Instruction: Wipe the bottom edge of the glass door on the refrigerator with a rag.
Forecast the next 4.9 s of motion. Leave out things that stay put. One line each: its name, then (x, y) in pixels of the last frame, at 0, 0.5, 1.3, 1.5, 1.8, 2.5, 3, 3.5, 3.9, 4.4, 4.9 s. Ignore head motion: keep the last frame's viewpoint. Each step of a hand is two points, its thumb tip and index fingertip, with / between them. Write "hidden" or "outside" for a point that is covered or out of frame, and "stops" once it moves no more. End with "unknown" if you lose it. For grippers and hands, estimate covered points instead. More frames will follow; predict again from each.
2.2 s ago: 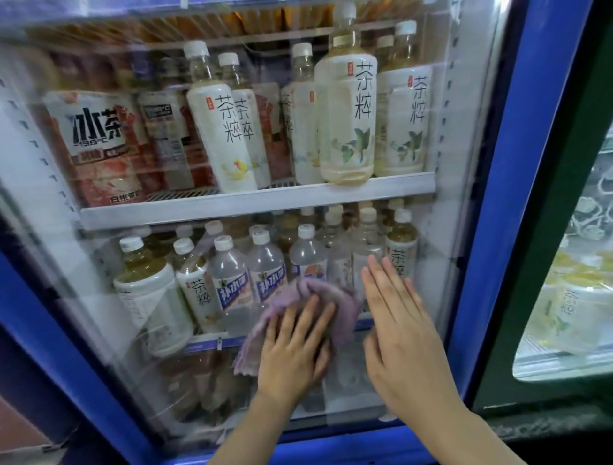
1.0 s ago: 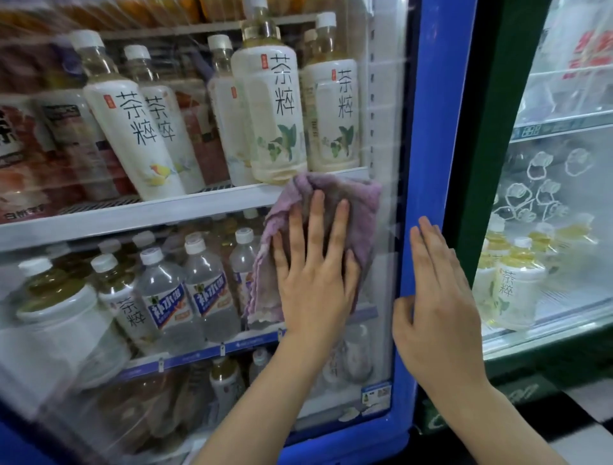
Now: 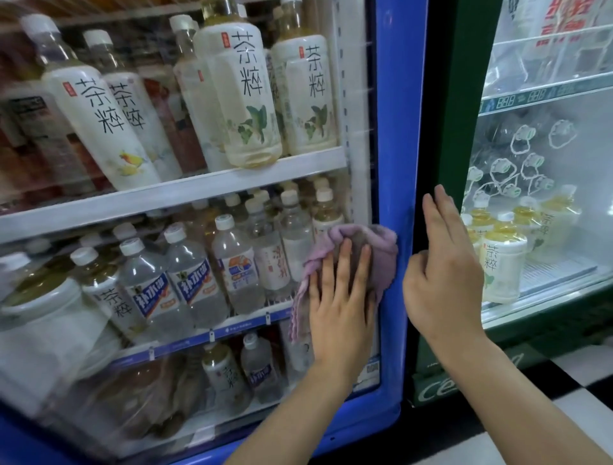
purple rag: (345, 270) (353, 281) (327, 332) (316, 296) (311, 296) (280, 339) (209, 314) (169, 297) (212, 364) (133, 347) (65, 329)
left hand: (368, 288)/(358, 243) (335, 322)/(338, 265) (206, 389)/(214, 332) (195, 389)/(199, 333) (185, 389)/(183, 332) (161, 398)/(158, 339) (95, 404)/(86, 344) (86, 400)/(77, 345) (78, 403)/(75, 345) outside outside
right hand: (430, 252)/(431, 195) (357, 307)/(356, 265) (308, 350)/(285, 328) (294, 317)/(280, 279) (288, 324)/(275, 287) (269, 360)/(235, 342) (188, 343)/(162, 309) (148, 320)/(119, 279) (202, 386)/(167, 368) (120, 372)/(75, 346) (49, 348)/(1, 306)

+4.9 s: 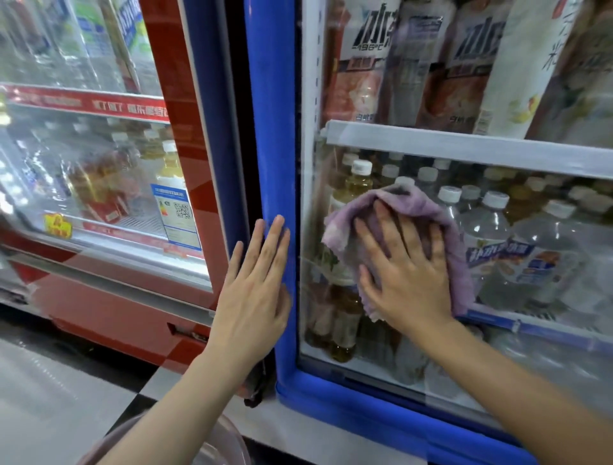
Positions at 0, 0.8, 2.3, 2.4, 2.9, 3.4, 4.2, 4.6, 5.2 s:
purple rag: (397, 247) (344, 210) (320, 345) (319, 345) (364, 359) (425, 316) (476, 366) (549, 359) (541, 400)
left hand: (280, 284)/(281, 230) (253, 277)/(259, 222) (330, 362)/(331, 334) (328, 362)/(327, 335) (368, 378)/(387, 354) (437, 332)/(455, 301) (476, 386)/(511, 363) (557, 375)/(602, 352) (549, 427)/(600, 409)
right hand: (368, 255)/(367, 205) (313, 220)/(316, 170) (455, 400)/(437, 341) (458, 406)/(440, 347) (485, 419)/(475, 356) (517, 433)/(495, 369) outside/(580, 396) outside outside

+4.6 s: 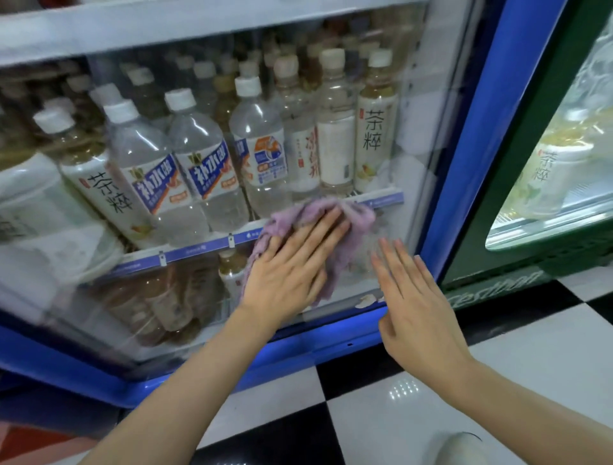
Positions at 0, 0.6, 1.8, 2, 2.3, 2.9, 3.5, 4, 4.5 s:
purple rag: (306, 244) (338, 276) (385, 254) (381, 256) (353, 279) (281, 300) (195, 328) (124, 351) (122, 375)
left hand: (319, 255)/(337, 216) (352, 293)/(373, 258) (358, 278)/(385, 251) (349, 280)/(378, 254) (323, 303)/(345, 277) (236, 338)/(266, 301) (157, 366)/(168, 326) (108, 372)/(96, 347) (72, 372)/(68, 371)
right hand: (395, 314)/(381, 252) (452, 295)/(464, 228) (396, 283)/(403, 241) (377, 283)/(396, 243) (351, 302)/(364, 268) (303, 316)/(288, 283) (231, 338)/(199, 316) (159, 336)/(123, 324) (119, 339)/(115, 334)

